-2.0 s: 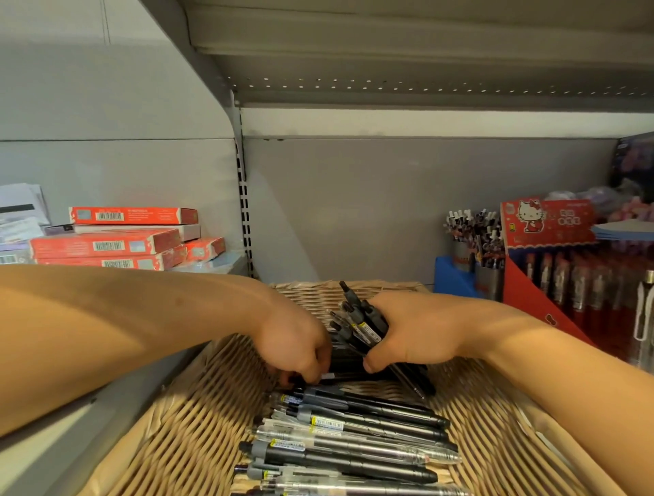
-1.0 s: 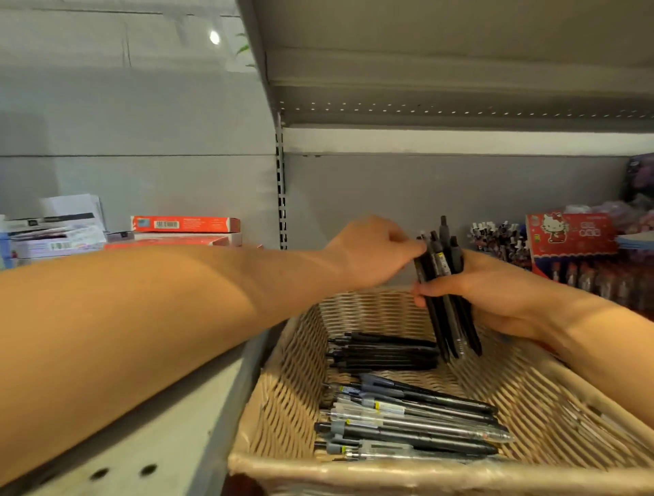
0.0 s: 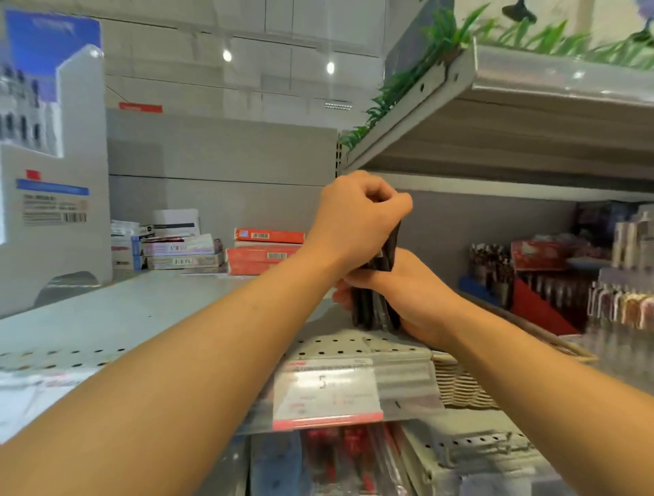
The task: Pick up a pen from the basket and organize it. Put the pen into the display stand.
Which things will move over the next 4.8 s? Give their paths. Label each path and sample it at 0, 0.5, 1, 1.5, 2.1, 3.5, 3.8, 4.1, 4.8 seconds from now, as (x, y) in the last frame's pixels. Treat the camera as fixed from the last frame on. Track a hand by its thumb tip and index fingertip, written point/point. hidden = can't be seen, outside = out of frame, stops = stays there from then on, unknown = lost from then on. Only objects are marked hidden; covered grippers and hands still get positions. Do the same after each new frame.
bunch of black and clear pens: (375, 276) (444, 338) hidden hidden hidden outside outside outside outside
left hand: (403, 196)/(397, 215) (323, 358)/(331, 308) unknown
right hand: (341, 275)/(334, 267) (394, 325)/(403, 309) unknown

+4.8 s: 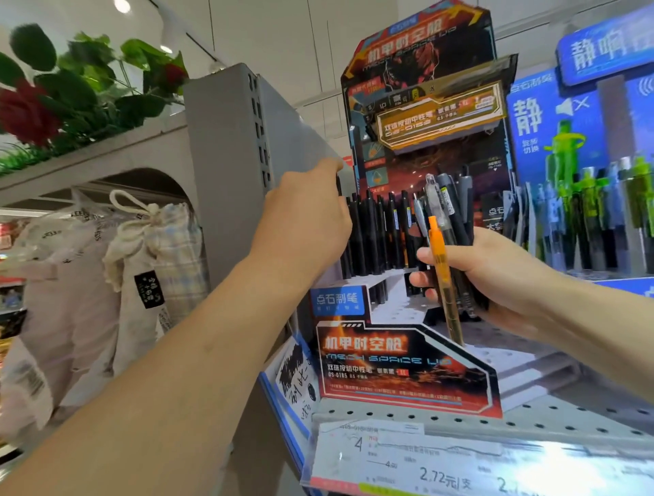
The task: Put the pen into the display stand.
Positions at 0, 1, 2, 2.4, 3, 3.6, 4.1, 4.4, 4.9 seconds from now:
bunch of black and clear pens: (453, 237) (459, 233) (516, 183) (515, 181) (487, 210) (498, 185) (516, 177) (518, 181) (500, 197)
black pen with grey clip: hidden (413, 233) (423, 225) (433, 233) hidden hidden hidden hidden hidden
black pen with grey clip: hidden hidden hidden hidden (454, 235) (435, 237) (444, 240) (460, 248) hidden
left hand: (339, 188)/(340, 156) (402, 196)/(392, 178) (416, 200)/(426, 173) (425, 212)/(439, 184) (431, 204)/(423, 175) (412, 198)/(416, 190) (438, 211)/(436, 169) (458, 213)/(458, 196) (418, 199)/(430, 166)
right hand: (414, 252)/(409, 248) (410, 251)/(415, 257) (475, 185)/(469, 176) (473, 184)/(466, 178) (440, 221)/(434, 228) (460, 194)/(451, 195) (479, 179)/(469, 176) (477, 182)/(467, 180) (461, 192)/(453, 194)

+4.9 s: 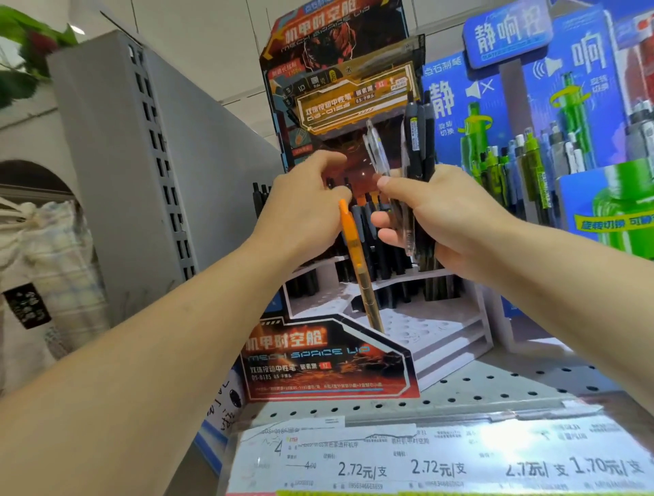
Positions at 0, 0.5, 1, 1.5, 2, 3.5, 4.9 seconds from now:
bunch of black and clear pens: (416, 179) (390, 203) (459, 127) (438, 148) (432, 155) (451, 126) (446, 146)
clear pen: (388, 184) (346, 199) (411, 242) (404, 249) (392, 262) (382, 273) (382, 273)
clear pen: hidden (370, 197) (401, 178) (431, 159) (405, 176) (391, 241) (412, 262)
left hand: (339, 185)/(349, 150) (345, 172)/(342, 143) (394, 202)/(388, 184) (388, 207)/(382, 197) (393, 226)/(394, 215) (375, 195)/(380, 176) (415, 203)/(418, 215)
right hand: (379, 176)/(374, 179) (349, 211)/(328, 215) (416, 137)/(401, 133) (402, 152)/(406, 153) (394, 160)/(388, 156) (413, 138)/(406, 151) (408, 151)/(419, 169)

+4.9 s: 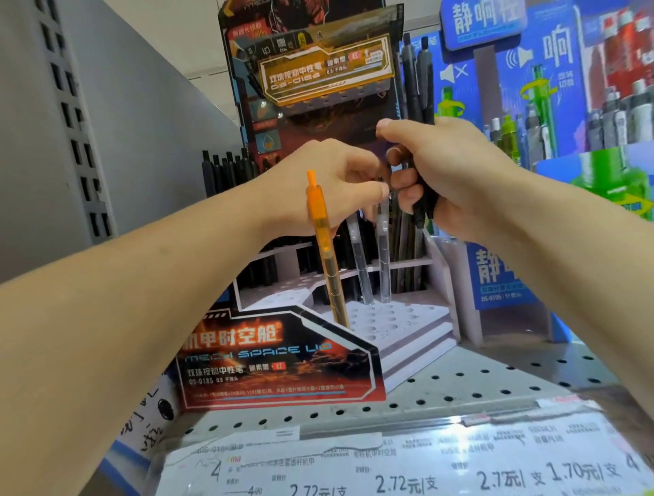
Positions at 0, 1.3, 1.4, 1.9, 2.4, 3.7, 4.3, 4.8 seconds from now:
bunch of black and clear pens: (419, 123) (360, 172) (361, 171) (368, 169) (356, 186) (344, 186) hidden hidden
clear pen: (383, 243) (368, 256) stops
black pen: hidden (327, 172) (323, 175) (198, 166) (200, 177) hidden hidden hidden
black pen with grey clip: hidden hidden hidden hidden (340, 197) (306, 185) (279, 202) (296, 223)
black pen with grey clip: hidden hidden hidden hidden (364, 185) (344, 186) (392, 137) (359, 162)
left hand: (383, 184)/(386, 198) (298, 126)/(318, 134) (288, 127)/(306, 123) (181, 87)/(186, 57) (187, 89)/(187, 73) (293, 129)/(294, 114) (278, 155)/(263, 120) (283, 196)/(295, 169)
right hand: (379, 126)/(389, 148) (315, 192)/(314, 200) (316, 174)/(303, 182) (335, 161)/(319, 161) (321, 183)/(315, 195) (309, 199)/(278, 195) (376, 102)/(355, 94) (341, 146)/(355, 78)

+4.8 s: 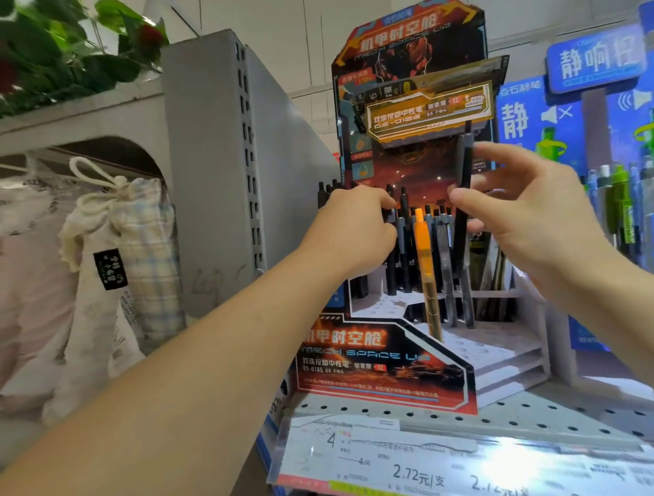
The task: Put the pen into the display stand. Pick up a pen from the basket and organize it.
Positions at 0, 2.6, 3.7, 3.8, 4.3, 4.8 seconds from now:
black pen with grey clip: (462, 199) (404, 240) hidden hidden hidden hidden
left hand: (383, 222)/(394, 199) (350, 195)/(384, 193) unknown
right hand: (448, 185)/(467, 128) (400, 244)/(401, 179) unknown

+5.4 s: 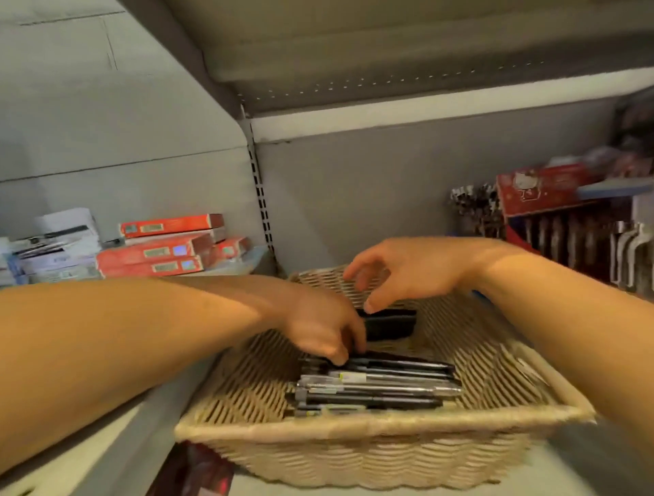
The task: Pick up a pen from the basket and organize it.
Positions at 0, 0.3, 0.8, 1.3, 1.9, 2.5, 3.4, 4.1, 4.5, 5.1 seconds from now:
bunch of black pens: (393, 362) (394, 346) (397, 322) (400, 314) (398, 315) (406, 304) (403, 310) (399, 312) (400, 306) (398, 305)
black pen with white label: hidden hidden (363, 347) (363, 347) (373, 349) (390, 324) hidden hidden hidden hidden
black pen with blue label: hidden hidden (361, 363) (361, 363) (361, 363) (361, 363) (380, 349) hidden hidden hidden
left hand: (343, 354)/(364, 346) (349, 342)/(352, 344) (371, 306)/(375, 295) (367, 291)/(382, 266) (340, 355)/(340, 352) (370, 310)/(373, 291) (344, 342)/(344, 340) (373, 323)/(386, 286) (339, 363)/(349, 359) (380, 309)/(388, 276)
right hand: (362, 309)/(339, 277) (373, 325)/(342, 301) (385, 313)/(383, 309) (369, 316)/(380, 303) (368, 313)/(381, 314) (384, 309)/(369, 289) (375, 315)/(378, 307) (371, 322)/(361, 301) (378, 316)/(374, 303) (371, 322)/(368, 304)

